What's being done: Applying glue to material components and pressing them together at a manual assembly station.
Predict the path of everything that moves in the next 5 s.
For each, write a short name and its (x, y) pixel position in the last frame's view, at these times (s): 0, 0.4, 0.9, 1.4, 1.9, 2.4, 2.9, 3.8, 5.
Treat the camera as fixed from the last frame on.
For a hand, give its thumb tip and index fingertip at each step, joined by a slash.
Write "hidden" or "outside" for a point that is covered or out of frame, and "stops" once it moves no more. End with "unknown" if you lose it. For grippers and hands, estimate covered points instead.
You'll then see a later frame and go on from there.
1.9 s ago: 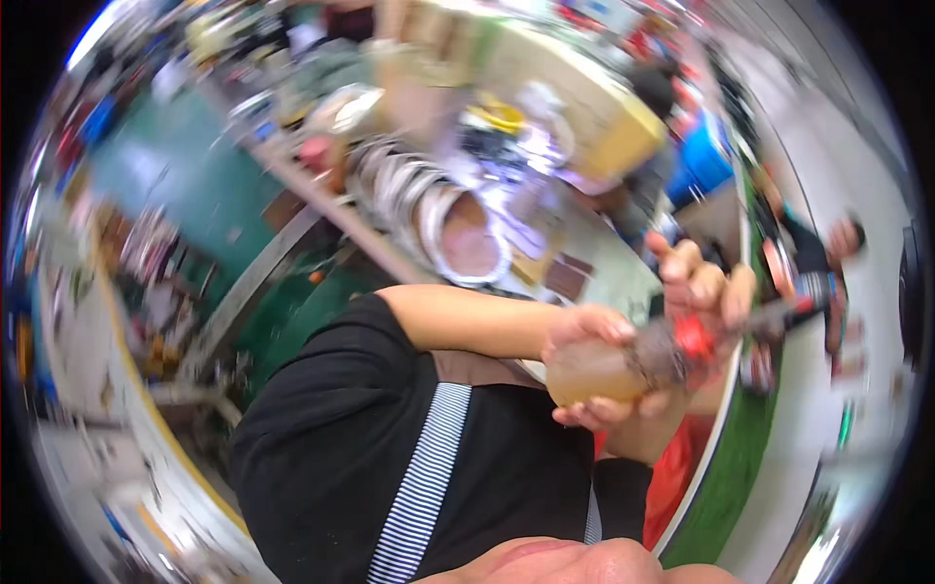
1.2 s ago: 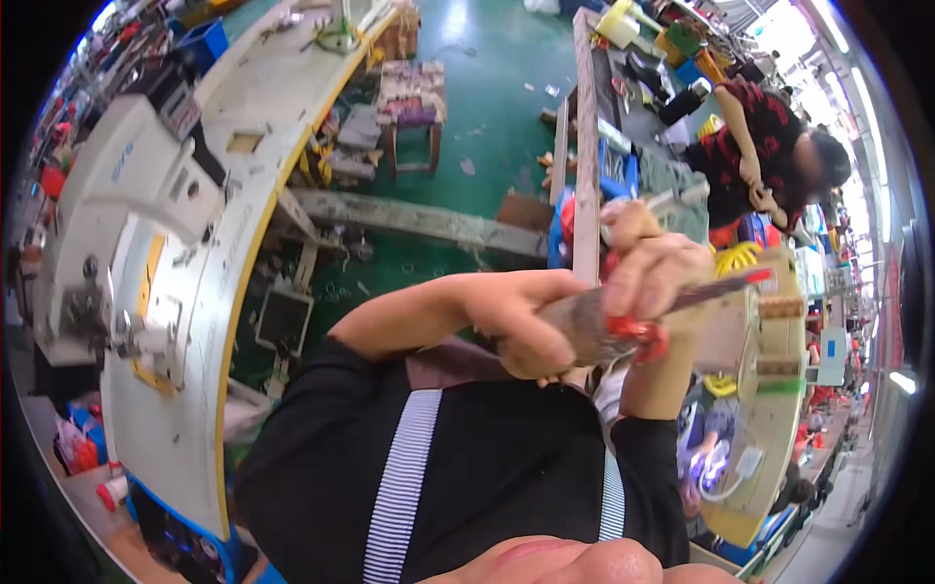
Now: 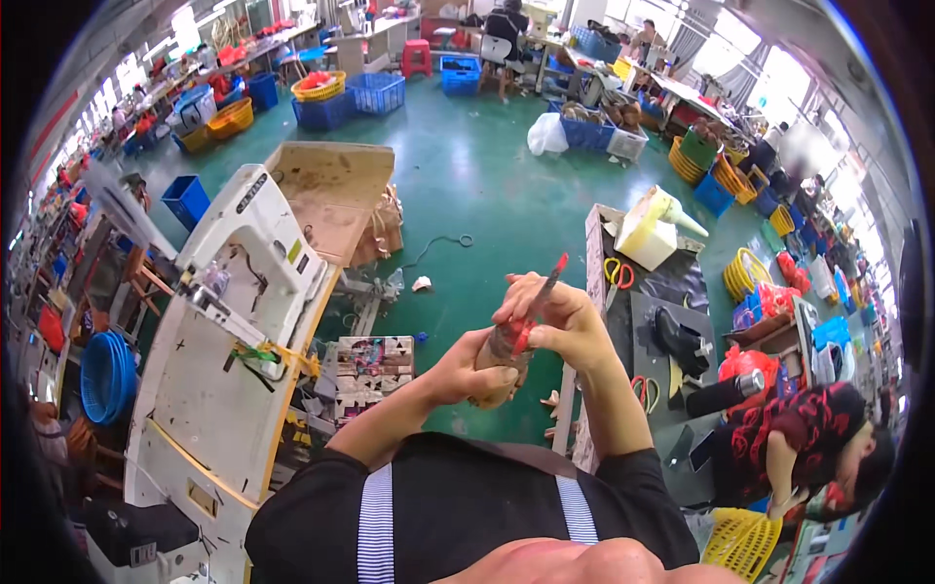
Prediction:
glue bottle with red nozzle: (505, 347) (447, 197) (456, 85) (423, 50) (365, 32) (305, 38) (277, 51) (265, 48) (275, 33)
left hand: (506, 377)/(525, 356) (466, 230)/(465, 212) (467, 105)/(467, 100) (431, 62)/(427, 59) (372, 39)/(367, 37) (310, 37)/(303, 38) (273, 54)/(264, 55) (234, 110)/(233, 112) (277, 78)/(276, 80)
right hand: (520, 343)/(513, 322) (456, 190)/(452, 183) (464, 83)/(464, 78) (426, 47)/(421, 45) (369, 30)/(361, 28) (316, 44)/(306, 40) (280, 55)/(277, 53) (266, 50)/(267, 50) (276, 32)/(275, 34)

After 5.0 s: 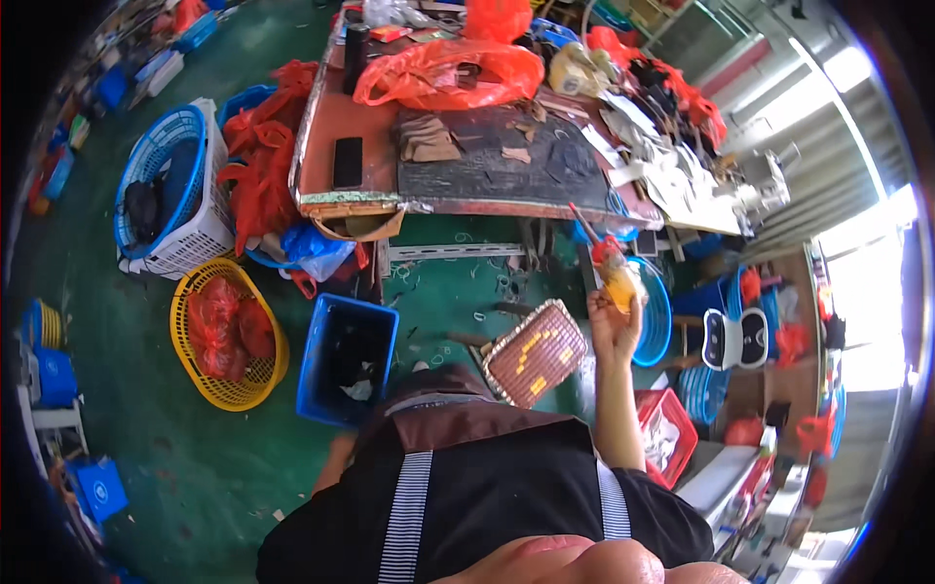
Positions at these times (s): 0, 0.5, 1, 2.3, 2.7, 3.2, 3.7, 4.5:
glue bottle with red nozzle: (618, 277) (569, 101) (528, 90) (552, 112) stops
tan wavy strip: hidden hidden (509, 151) (509, 151) (506, 153) (507, 146) (502, 176) (502, 176)
left hand: (385, 418)/(381, 410) (409, 354)/(403, 353) (383, 232)/(376, 229) (464, 208)/(465, 196) (495, 155)/(495, 146) (499, 154)/(497, 152) (487, 177)/(485, 178) (486, 181)/(487, 176)
right hand: (625, 288)/(615, 268) (590, 113)/(568, 99) (534, 98)/(520, 83) (549, 122)/(555, 115) (513, 151)/(512, 146) (520, 153)/(520, 152) (515, 177)/(517, 177) (517, 182)/(517, 171)

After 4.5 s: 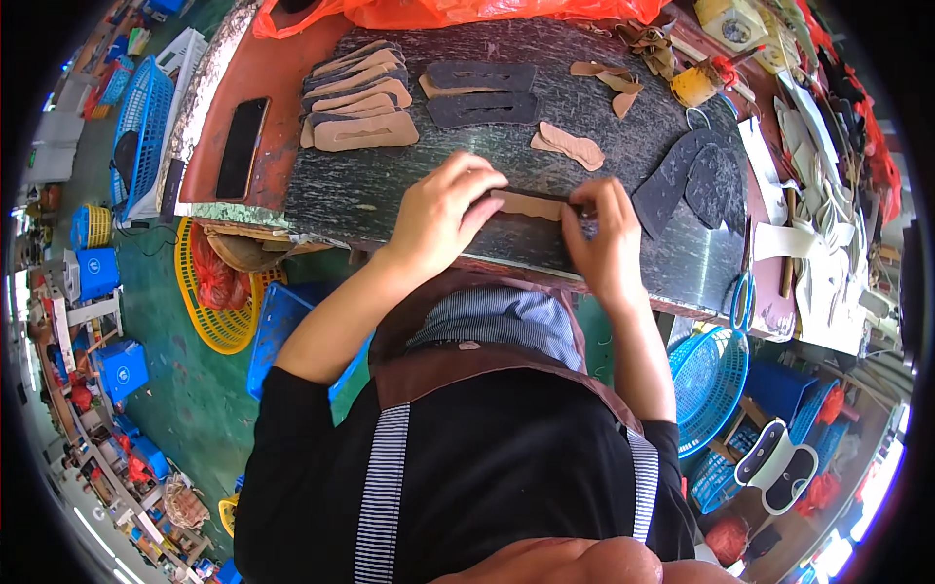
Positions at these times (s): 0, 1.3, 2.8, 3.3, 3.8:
glue bottle with red nozzle: (701, 82) (703, 83) (655, 204) (647, 186) (648, 189)
tan wavy strip: (529, 206) hidden (351, 108) stops
black slotted piece: (529, 213) hidden (351, 112) stops
black slotted piece: (481, 74) (481, 74) (530, 200) hidden hidden
left hand: (490, 206)/(491, 197) (415, 130)/(420, 96) (492, 240)/(503, 216) unknown
right hand: (565, 220)/(572, 199) (687, 114)/(715, 108) (694, 213)/(686, 185) (678, 197)/(673, 166) (683, 197)/(675, 169)

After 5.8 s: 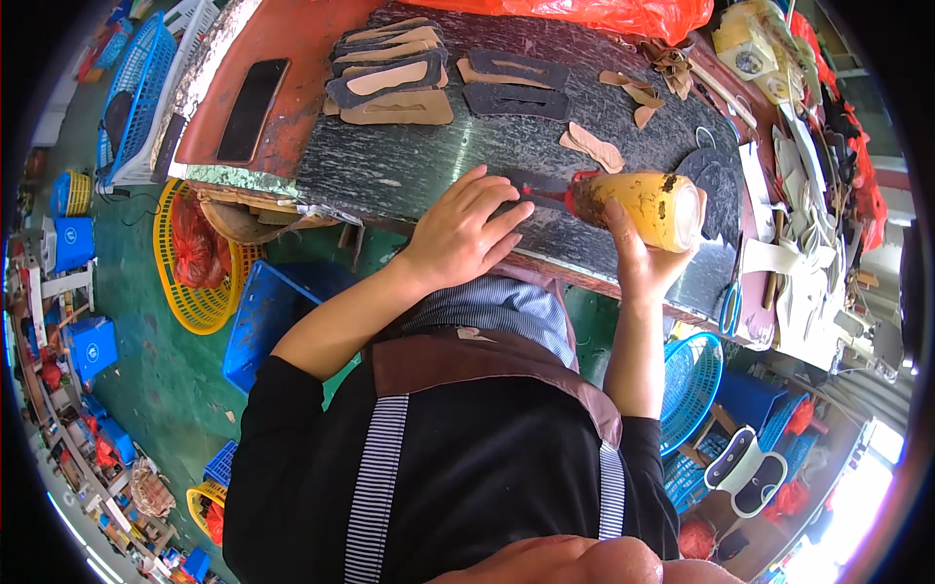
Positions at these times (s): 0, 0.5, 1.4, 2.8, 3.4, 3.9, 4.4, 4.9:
glue bottle with red nozzle: (637, 204) (635, 204) (655, 220) (682, 235) (672, 217) (684, 227) (690, 233) (711, 242)
right hand: (606, 200)/(651, 179) (605, 201)/(655, 176) (627, 218)/(678, 199) (657, 232)/(698, 218) (637, 211)/(682, 196) (655, 221)/(692, 211) (676, 232)/(717, 222) (703, 261)/(728, 263)

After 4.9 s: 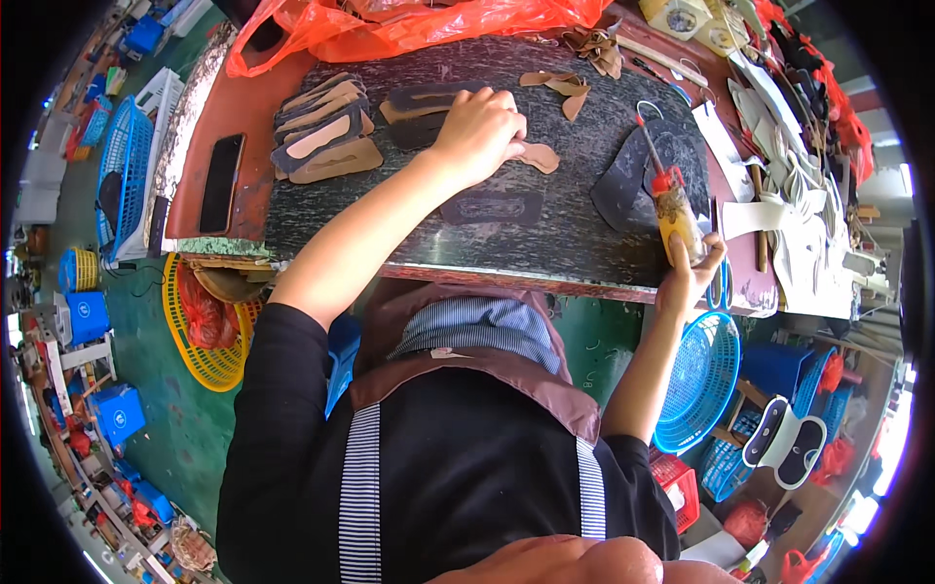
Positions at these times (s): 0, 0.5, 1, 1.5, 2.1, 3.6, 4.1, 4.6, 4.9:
glue bottle with red nozzle: (676, 216) (656, 203) (656, 203) (656, 203) (656, 203) (656, 203) (656, 203) (658, 197) (665, 205)
tan wavy strip: (532, 155) (533, 158) (497, 197) (490, 208) hidden hidden hidden hidden hidden
black slotted piece: (418, 133) (418, 133) (418, 133) (418, 133) (418, 133) (418, 133) (418, 133) (418, 133) (442, 129)
left hand: (517, 144)/(515, 138) (521, 155)/(520, 145) (469, 197)/(458, 196) (466, 204)/(454, 200) (488, 215)/(483, 213) (300, 105)/(286, 73) (337, 114)/(320, 90) (398, 131)/(397, 109) (416, 145)/(418, 135)
right hand: (673, 238)/(703, 234) (575, 189)/(602, 160) (529, 199)/(537, 199) (529, 203)/(538, 200) (521, 243)/(523, 197) (343, 127)/(333, 86) (311, 132)/(320, 85) (658, 193)/(680, 164) (673, 225)/(700, 207)

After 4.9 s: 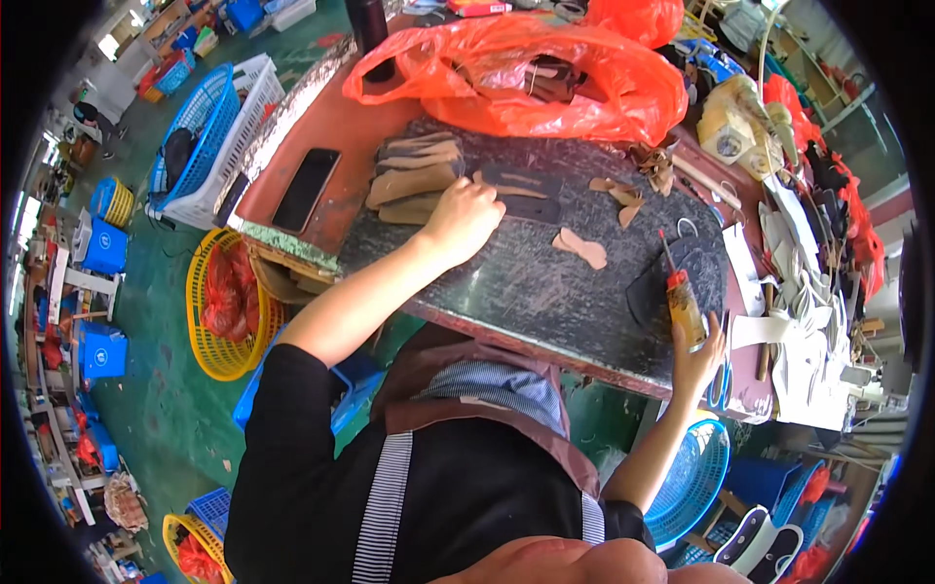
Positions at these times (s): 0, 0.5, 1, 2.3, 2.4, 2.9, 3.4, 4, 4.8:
glue bottle with red nozzle: (685, 310) (713, 307) (651, 278) (583, 258) (583, 262) (603, 273) (634, 287) (612, 272) (613, 273)
black slotted piece: (523, 209) (504, 265) (527, 271) stops
left hand: (492, 216)/(496, 207) (466, 276)/(477, 266) (487, 319)/(497, 291) (499, 318)/(504, 283) (499, 318)/(504, 283) (504, 323)/(508, 282) (513, 333)/(523, 286) stops
right hand: (689, 328)/(714, 315) (716, 329)/(724, 316) (661, 280)/(673, 264) (560, 264)/(603, 236) (563, 267)/(604, 238) (587, 277)/(629, 250) (618, 287)/(659, 266) (599, 275)/(640, 254) (593, 277)/(638, 253)

